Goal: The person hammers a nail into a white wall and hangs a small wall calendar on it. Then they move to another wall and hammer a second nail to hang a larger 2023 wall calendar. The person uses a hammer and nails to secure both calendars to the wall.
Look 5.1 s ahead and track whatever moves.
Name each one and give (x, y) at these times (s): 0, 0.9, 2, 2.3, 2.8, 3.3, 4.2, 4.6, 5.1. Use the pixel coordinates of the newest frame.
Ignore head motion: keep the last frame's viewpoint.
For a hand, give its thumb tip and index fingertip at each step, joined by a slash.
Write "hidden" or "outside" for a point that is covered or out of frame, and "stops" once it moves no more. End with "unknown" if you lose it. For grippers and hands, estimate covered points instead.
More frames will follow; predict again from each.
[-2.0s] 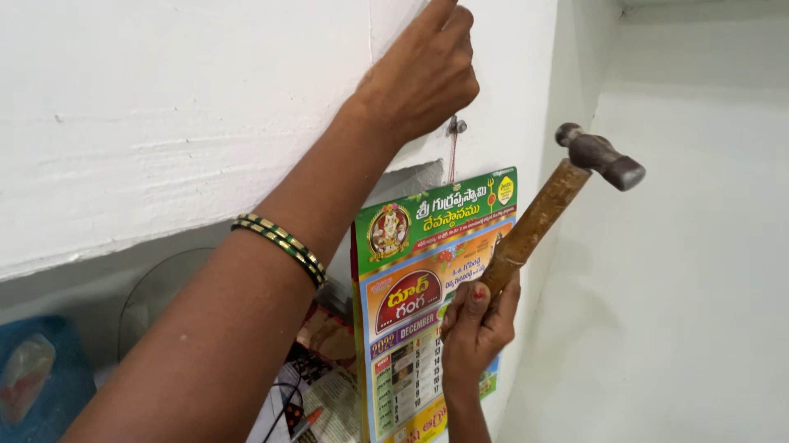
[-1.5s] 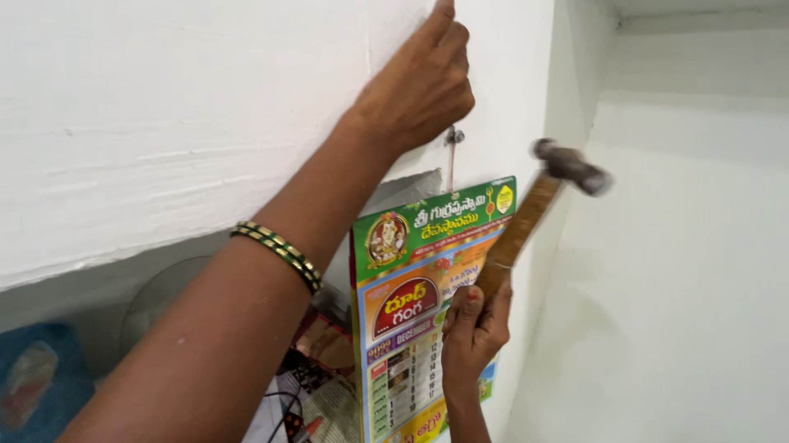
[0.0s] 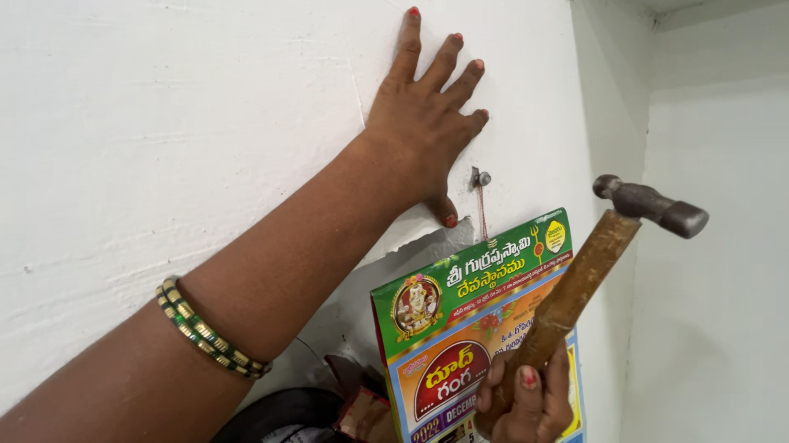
ball-peen hammer with wooden handle: (589, 273) (556, 268) (602, 267) (578, 257) (593, 262) (579, 262) (598, 260) (586, 258) (594, 265)
left hand: (437, 231)/(480, 114) (440, 224)/(483, 108) (446, 216)/(485, 103) (447, 217)/(483, 104) stops
right hand: (527, 363)/(541, 320) (521, 355)/(527, 319) (537, 348)/(540, 306) (534, 340)/(530, 305) (543, 346)/(541, 308) (530, 348)/(533, 311) (537, 351)/(538, 312) (538, 345)/(537, 307) (530, 354)/(530, 314)

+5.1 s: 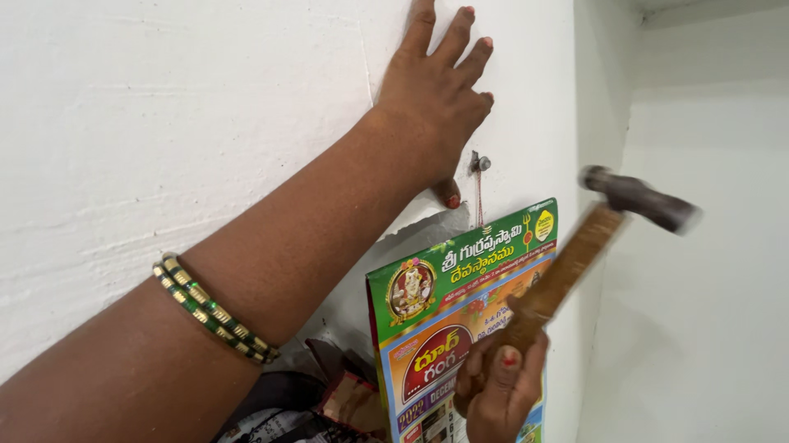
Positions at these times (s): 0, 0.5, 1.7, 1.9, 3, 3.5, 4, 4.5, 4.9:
ball-peen hammer with wooden handle: (573, 261) (539, 262) outside outside hidden hidden hidden hidden hidden
right hand: (508, 346)/(508, 307) (500, 345)/(489, 309) outside outside unknown

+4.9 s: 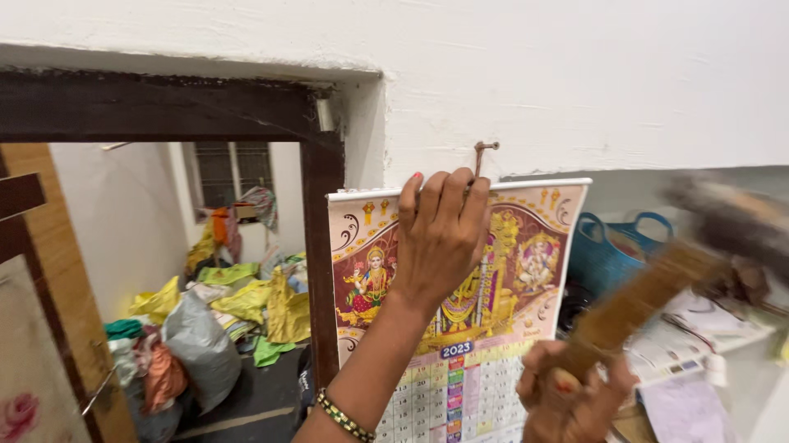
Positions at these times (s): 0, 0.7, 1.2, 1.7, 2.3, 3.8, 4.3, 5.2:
ball-peen hammer with wooden handle: (647, 295) (533, 227) (572, 225) (549, 228) (540, 229) (596, 225) (594, 238) (587, 230)
large pink 2023 wall calendar: (454, 338) (423, 348) (433, 348) (441, 336) (450, 327) stops
left hand: (484, 207)/(479, 179) (474, 205)/(475, 176) (472, 208)/(476, 176) (474, 208)/(475, 175) (469, 210)/(476, 173) (473, 210)/(479, 171) (467, 208)/(474, 171) (465, 209)/(473, 172)
right hand: (567, 382)/(585, 339) (528, 315)/(547, 267) (544, 319)/(563, 269) (527, 314)/(524, 280) (531, 307)/(533, 272) (552, 317)/(552, 279) (545, 315)/(544, 276) (546, 319)/(546, 278)

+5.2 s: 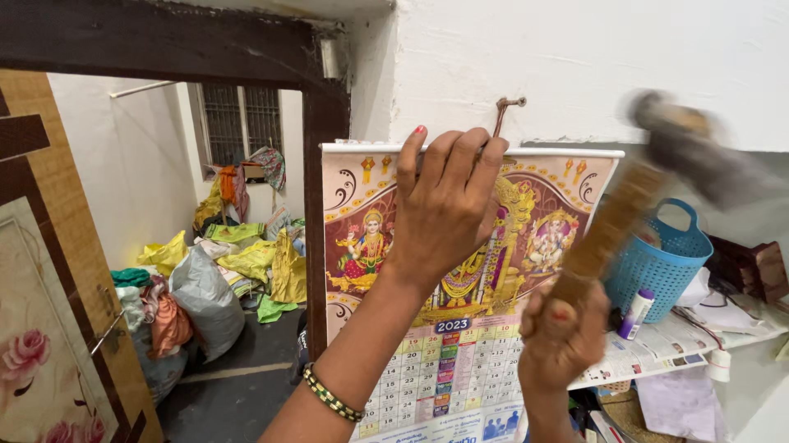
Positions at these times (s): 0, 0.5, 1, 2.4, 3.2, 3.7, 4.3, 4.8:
ball-peen hammer with wooden handle: (620, 215) (592, 212) (546, 195) (557, 198) (597, 200) (561, 193) (634, 213) (625, 202)
right hand: (561, 310)/(565, 264) (557, 300)/(559, 259) (551, 297)/(548, 259) (546, 292)/(545, 261) (561, 299)/(562, 265) (549, 281)/(546, 254) (579, 314)/(564, 278) (573, 304)/(564, 261)

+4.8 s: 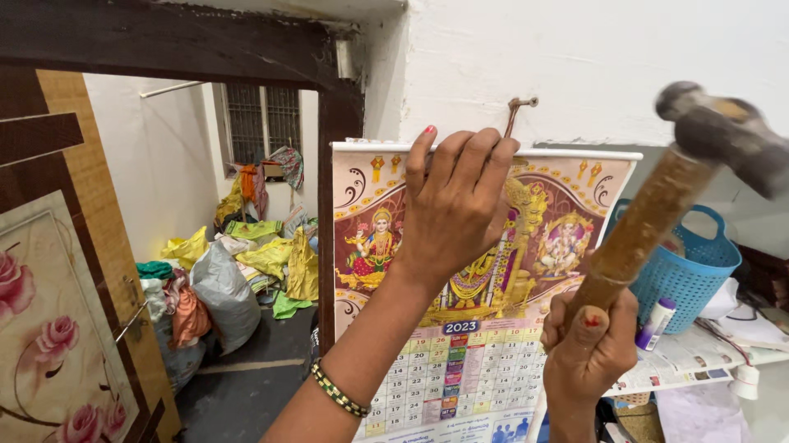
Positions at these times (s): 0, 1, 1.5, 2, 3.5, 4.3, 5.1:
ball-peen hammer with wooden handle: (648, 212) (638, 222) (626, 210) (567, 201) (610, 353) (583, 232) (538, 210)
left hand: (493, 182)/(508, 140) (494, 180)/(505, 137) (501, 175)/(510, 135) (495, 180)/(505, 138) (496, 184)/(506, 139) (487, 167)/(493, 146) (488, 172)/(495, 147)
right hand: (590, 314)/(583, 269) (571, 305)/(567, 271) (574, 292)/(574, 261) (559, 294)/(552, 263) outside/(580, 435) (539, 373)/(576, 323) (511, 331)/(544, 294)

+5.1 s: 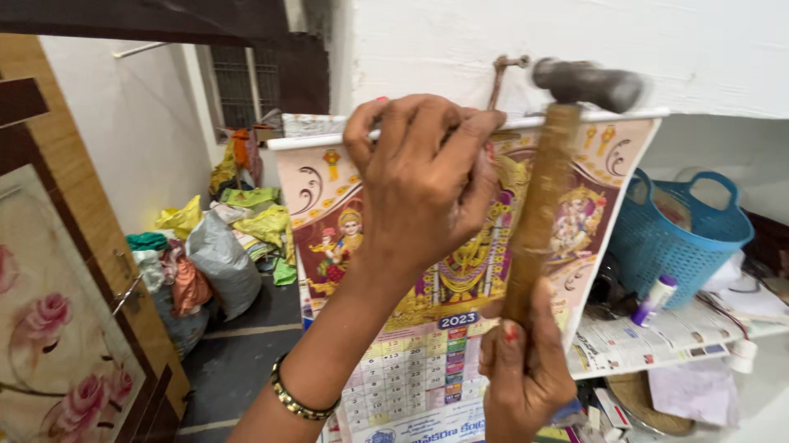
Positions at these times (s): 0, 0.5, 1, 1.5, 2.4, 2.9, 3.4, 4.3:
ball-peen hammer with wooden handle: (544, 191) (607, 196) (594, 200) (598, 209) (564, 179) (583, 183) (619, 184) (661, 203)
large pink 2023 wall calendar: (456, 303) (452, 310) (445, 314) stops
right hand: (509, 329)/(547, 288) (519, 334)/(567, 295) (515, 329)/(556, 298) (514, 323)/(551, 290) (524, 321)/(563, 284) (528, 322)/(567, 289) (541, 327)/(585, 297) (555, 331)/(609, 299)

